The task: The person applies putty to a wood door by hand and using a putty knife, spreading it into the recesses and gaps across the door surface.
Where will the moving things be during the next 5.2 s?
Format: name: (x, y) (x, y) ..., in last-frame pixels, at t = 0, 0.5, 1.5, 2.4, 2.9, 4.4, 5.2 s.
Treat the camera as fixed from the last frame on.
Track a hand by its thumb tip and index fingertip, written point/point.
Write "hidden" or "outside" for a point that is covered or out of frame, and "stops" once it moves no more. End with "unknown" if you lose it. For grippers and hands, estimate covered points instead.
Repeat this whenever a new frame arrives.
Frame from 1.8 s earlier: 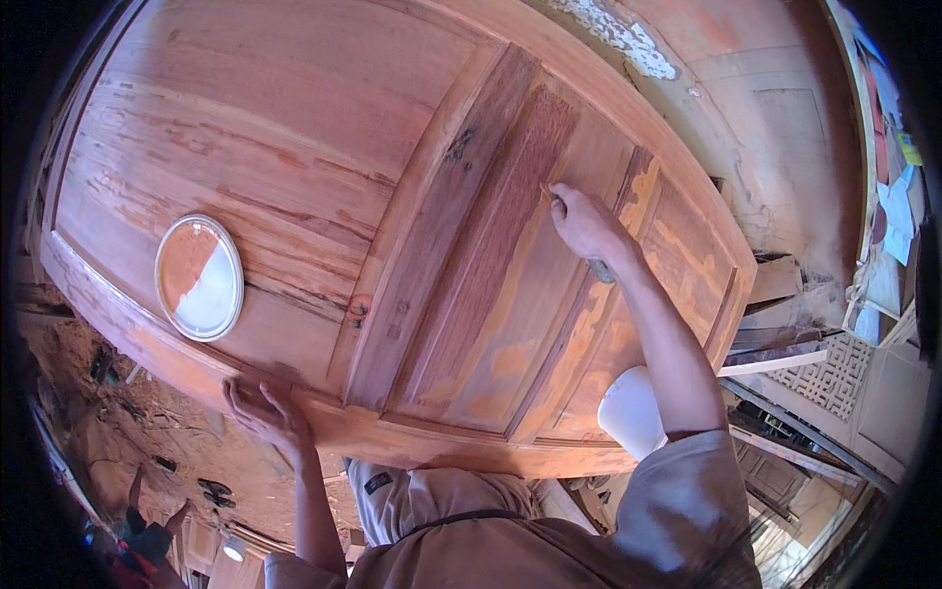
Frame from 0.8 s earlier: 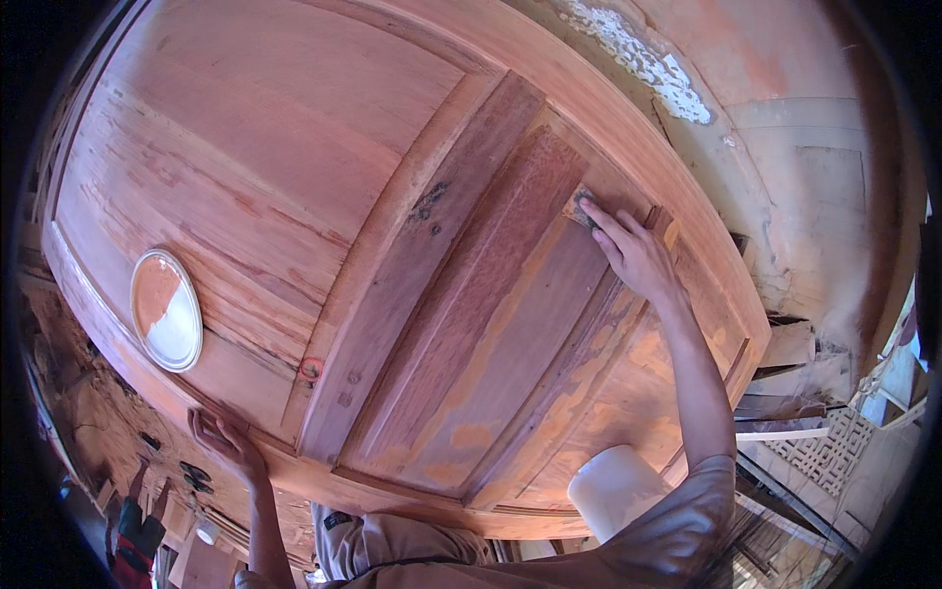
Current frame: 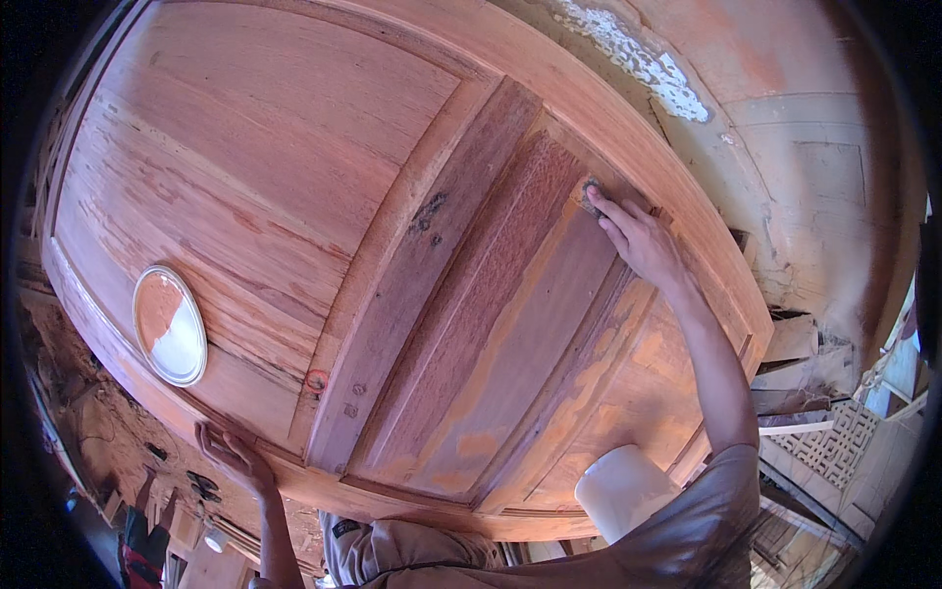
putty knife: (598, 205) (610, 197) (617, 208) (628, 214) (617, 231) (586, 294) (572, 321)
right hand: (607, 225)/(595, 195) (616, 207)/(605, 175) (607, 189)/(609, 175) (615, 193)/(616, 189) (600, 213)/(601, 203) (576, 283)/(576, 265) (562, 322)/(571, 295)

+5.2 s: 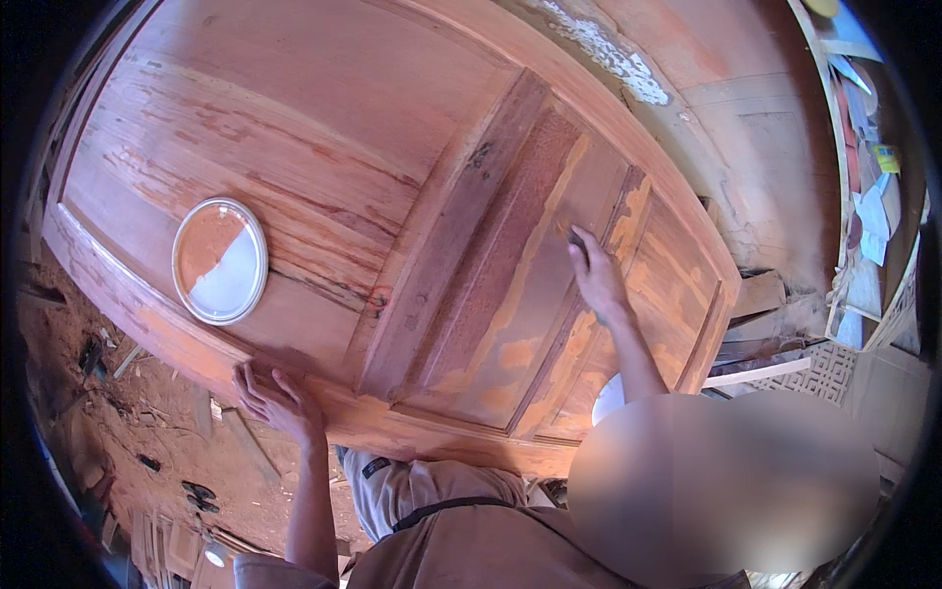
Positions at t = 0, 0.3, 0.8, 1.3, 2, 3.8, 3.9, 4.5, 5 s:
putty knife: (580, 247) (567, 255) (580, 223) (572, 271) (595, 255) (573, 187) (571, 185) (606, 176) (604, 184)
right hand: (573, 247)/(577, 228) (564, 259)/(570, 242) (571, 216)/(568, 212) (565, 268)/(562, 254) (590, 240)/(591, 225) (581, 174)/(585, 161) (577, 174)/(580, 161) (602, 176)/(602, 157) (603, 183)/(595, 172)

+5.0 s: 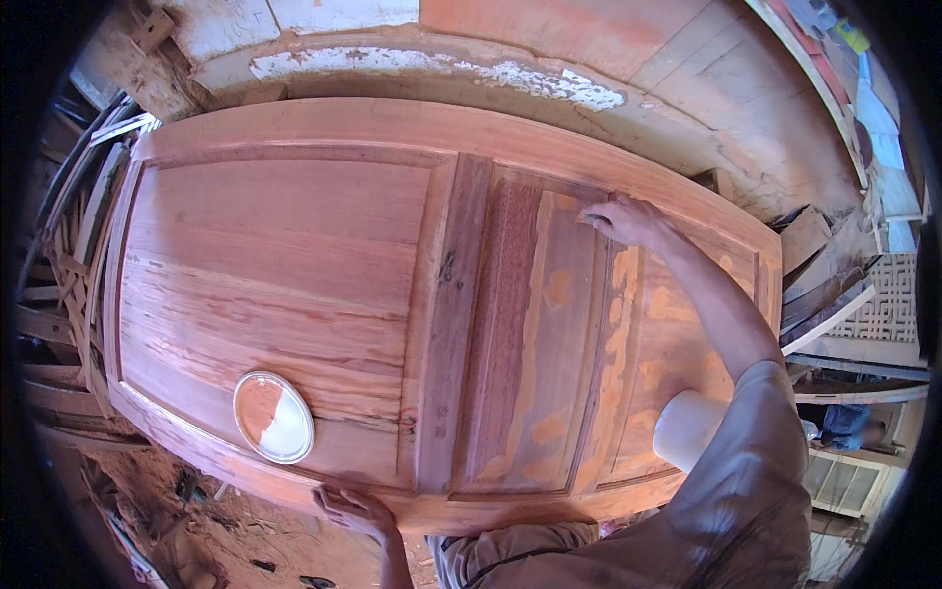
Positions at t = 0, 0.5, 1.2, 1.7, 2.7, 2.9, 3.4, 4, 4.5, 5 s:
putty knife: (596, 221) (625, 409) (594, 495) (586, 495) (592, 533) (622, 525) (629, 505) (652, 504) (731, 464) (731, 419)
left hand: (344, 490)/(320, 491) (370, 461)/(338, 451) (473, 441)/(440, 417) (407, 438)/(374, 425) (339, 443)/(314, 440) (337, 443)/(312, 441) (336, 446)/(313, 445) (332, 445)/(313, 447) stops
right hand: (593, 221)/(583, 212) (628, 397)/(603, 382) (601, 495)/(587, 488) (589, 496)/(582, 490) (589, 524)/(597, 522) (618, 530)/(614, 526) (629, 505)/(636, 500) (650, 509)/(650, 507) (720, 486)/(736, 460) (734, 427)/(729, 414)

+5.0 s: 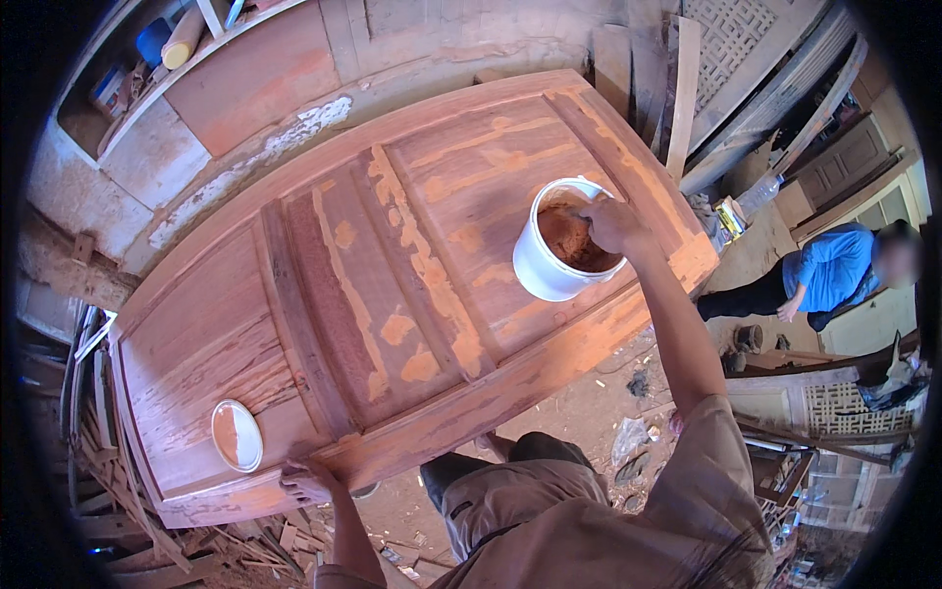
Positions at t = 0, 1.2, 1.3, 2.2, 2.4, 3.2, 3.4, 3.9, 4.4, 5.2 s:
putty knife: (584, 218) (551, 216) (573, 222) (569, 215) (556, 221) (554, 214) (547, 219) (585, 209) (617, 214) (635, 242)
left hand: (290, 459)/(290, 474) (298, 436)/(287, 451) (295, 443)/(287, 458) (297, 454)/(292, 471) (294, 456)/(289, 474) (293, 453)/(286, 470) (293, 456)/(285, 473) (288, 459)/(281, 478) stops
right hand: (594, 220)/(580, 215) (558, 217)/(559, 222) (577, 228)/(577, 229) (581, 218)/(582, 217) (571, 229)/(571, 227) (567, 219)/(568, 217) (562, 225)/(566, 223) (597, 215)/(593, 218) (629, 223)/(624, 229) (630, 244)/(627, 235)

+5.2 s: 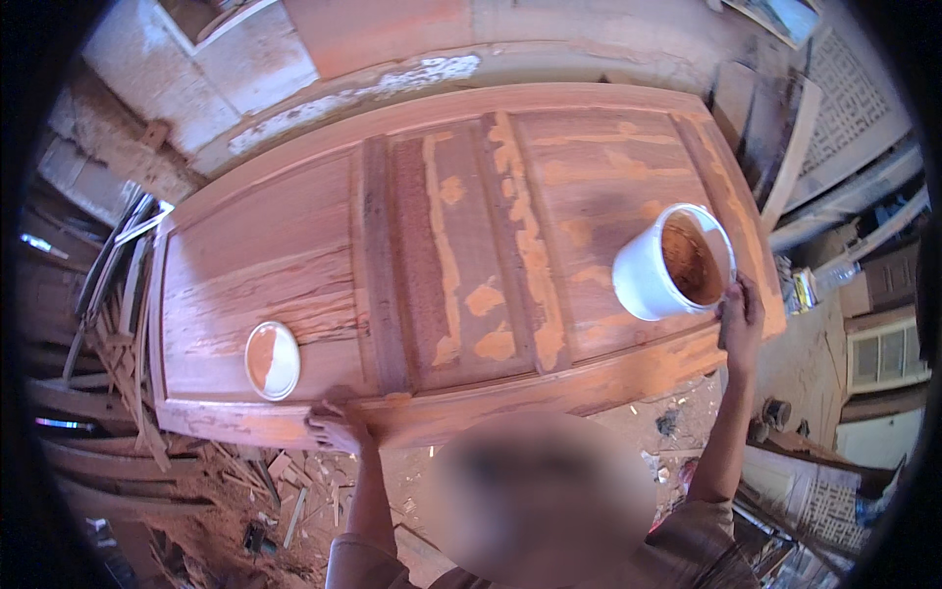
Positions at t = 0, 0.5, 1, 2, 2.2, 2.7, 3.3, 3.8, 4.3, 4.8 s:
putty knife: (736, 287) (724, 298) (735, 285) (436, 321) (420, 317) (419, 318) (410, 322) (418, 297) (413, 304) (424, 306)
left hand: (324, 404)/(310, 420) (329, 406)/(313, 418) (333, 401)/(316, 414) (341, 403)/(319, 416) (341, 407)/(318, 416) (343, 405)/(320, 415) stops
right hand: (732, 288)/(730, 277) (733, 290)/(719, 283) (731, 289)/(729, 289) (450, 329)/(433, 311) (443, 323)/(412, 312) (439, 332)/(411, 315) (431, 310)/(403, 323) (437, 308)/(413, 299) (435, 295)/(408, 309) (445, 312)/(417, 308)

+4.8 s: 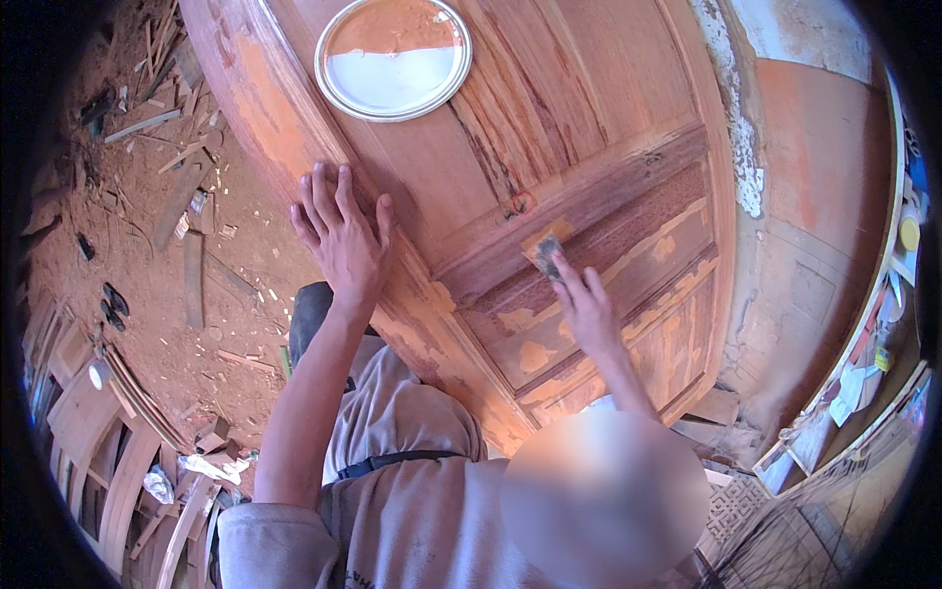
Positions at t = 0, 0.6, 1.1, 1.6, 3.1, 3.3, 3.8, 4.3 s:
putty knife: (553, 262) (534, 263) (581, 244) (569, 261) (528, 275) (546, 254) (651, 237) (644, 203)
left hand: (383, 197)/(339, 167) (377, 197)/(338, 166) (381, 199)/(339, 167) (384, 201)/(344, 168) (374, 200)/(336, 167) (376, 199)/(338, 166) (374, 203)/(336, 170) (361, 205)/(325, 174)
right hand: (554, 290)/(551, 256) (555, 283)/(527, 259) (587, 265)/(588, 234) (581, 278)/(579, 246) (544, 297)/(527, 266) (563, 276)/(538, 246) (646, 251)/(654, 218) (640, 218)/(654, 199)

